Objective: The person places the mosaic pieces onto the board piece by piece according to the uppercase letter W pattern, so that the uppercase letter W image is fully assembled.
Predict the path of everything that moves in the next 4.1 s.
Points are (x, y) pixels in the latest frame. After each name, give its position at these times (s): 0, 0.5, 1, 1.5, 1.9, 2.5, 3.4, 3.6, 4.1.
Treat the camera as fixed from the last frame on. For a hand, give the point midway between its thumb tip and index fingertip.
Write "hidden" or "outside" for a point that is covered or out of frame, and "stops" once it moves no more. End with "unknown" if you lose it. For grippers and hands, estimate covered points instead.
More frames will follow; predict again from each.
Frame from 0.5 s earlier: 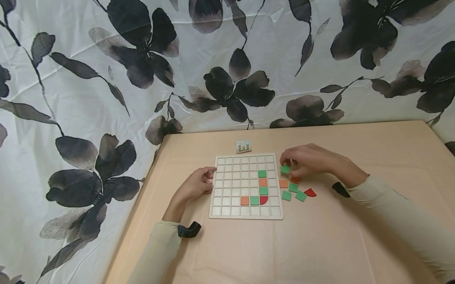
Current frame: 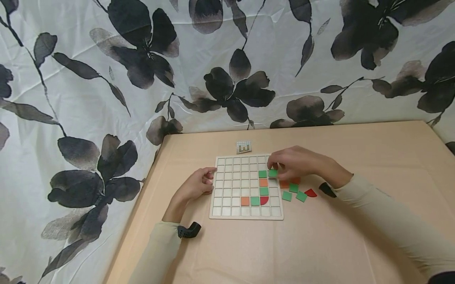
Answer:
green square tile: (273, 174) (263, 178) (258, 182) (251, 186) (247, 189) (246, 191) stops
right hand: (272, 175) (263, 179) (257, 184) (252, 188) (247, 190) (247, 191) (246, 192) (250, 190) (261, 186)

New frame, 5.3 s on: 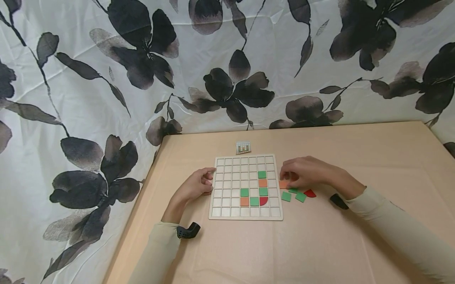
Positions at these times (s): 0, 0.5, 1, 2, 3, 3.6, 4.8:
orange square tile: (283, 185) (283, 180) (285, 178) (284, 176) (273, 173) (261, 178) (247, 182)
right hand: (284, 186) (285, 181) (285, 180) (285, 178) (272, 175) (260, 178) (246, 182)

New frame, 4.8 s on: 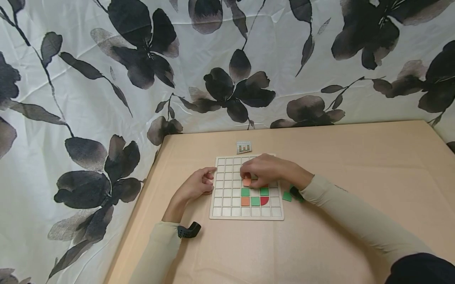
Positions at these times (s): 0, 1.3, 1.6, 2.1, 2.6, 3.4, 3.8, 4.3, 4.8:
right hand: (246, 183) (247, 182) (255, 179) (267, 177) (279, 175) (293, 178) (295, 182) stops

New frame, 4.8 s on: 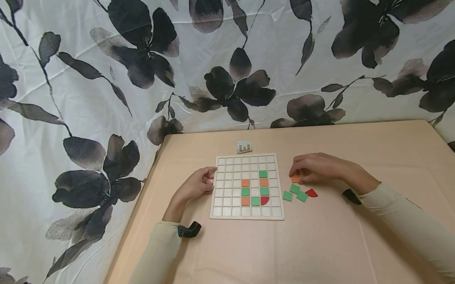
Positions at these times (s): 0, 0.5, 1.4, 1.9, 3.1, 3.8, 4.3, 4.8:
orange square tile: (296, 178) (296, 178) (296, 174) (295, 173) (264, 177) (251, 182) (246, 185) (242, 189)
right hand: (295, 182) (297, 181) (298, 175) (296, 174) (263, 179) (249, 184) (245, 186) (240, 191)

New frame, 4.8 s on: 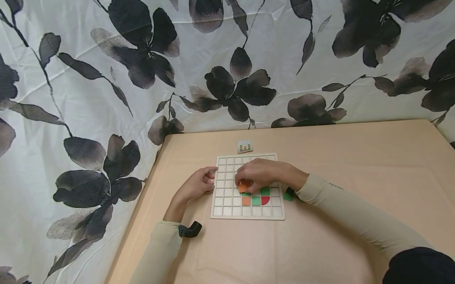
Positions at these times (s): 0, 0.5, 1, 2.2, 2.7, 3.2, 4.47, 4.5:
orange square tile: (242, 189) (243, 187) (238, 184) (228, 184) stops
right hand: (240, 190) (242, 189) (237, 186) (225, 185) (229, 183) (245, 180) (292, 192) (293, 193)

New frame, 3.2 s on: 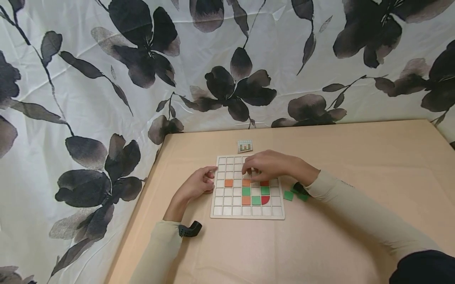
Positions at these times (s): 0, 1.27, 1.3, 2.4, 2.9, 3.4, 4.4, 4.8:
green square tile: (295, 190) (294, 188) (294, 188) (295, 185) (294, 185) (295, 185) (296, 183) (291, 180)
right hand: (246, 179) (293, 190) (294, 191) (296, 188) (294, 188) (295, 189) (296, 187) (291, 183)

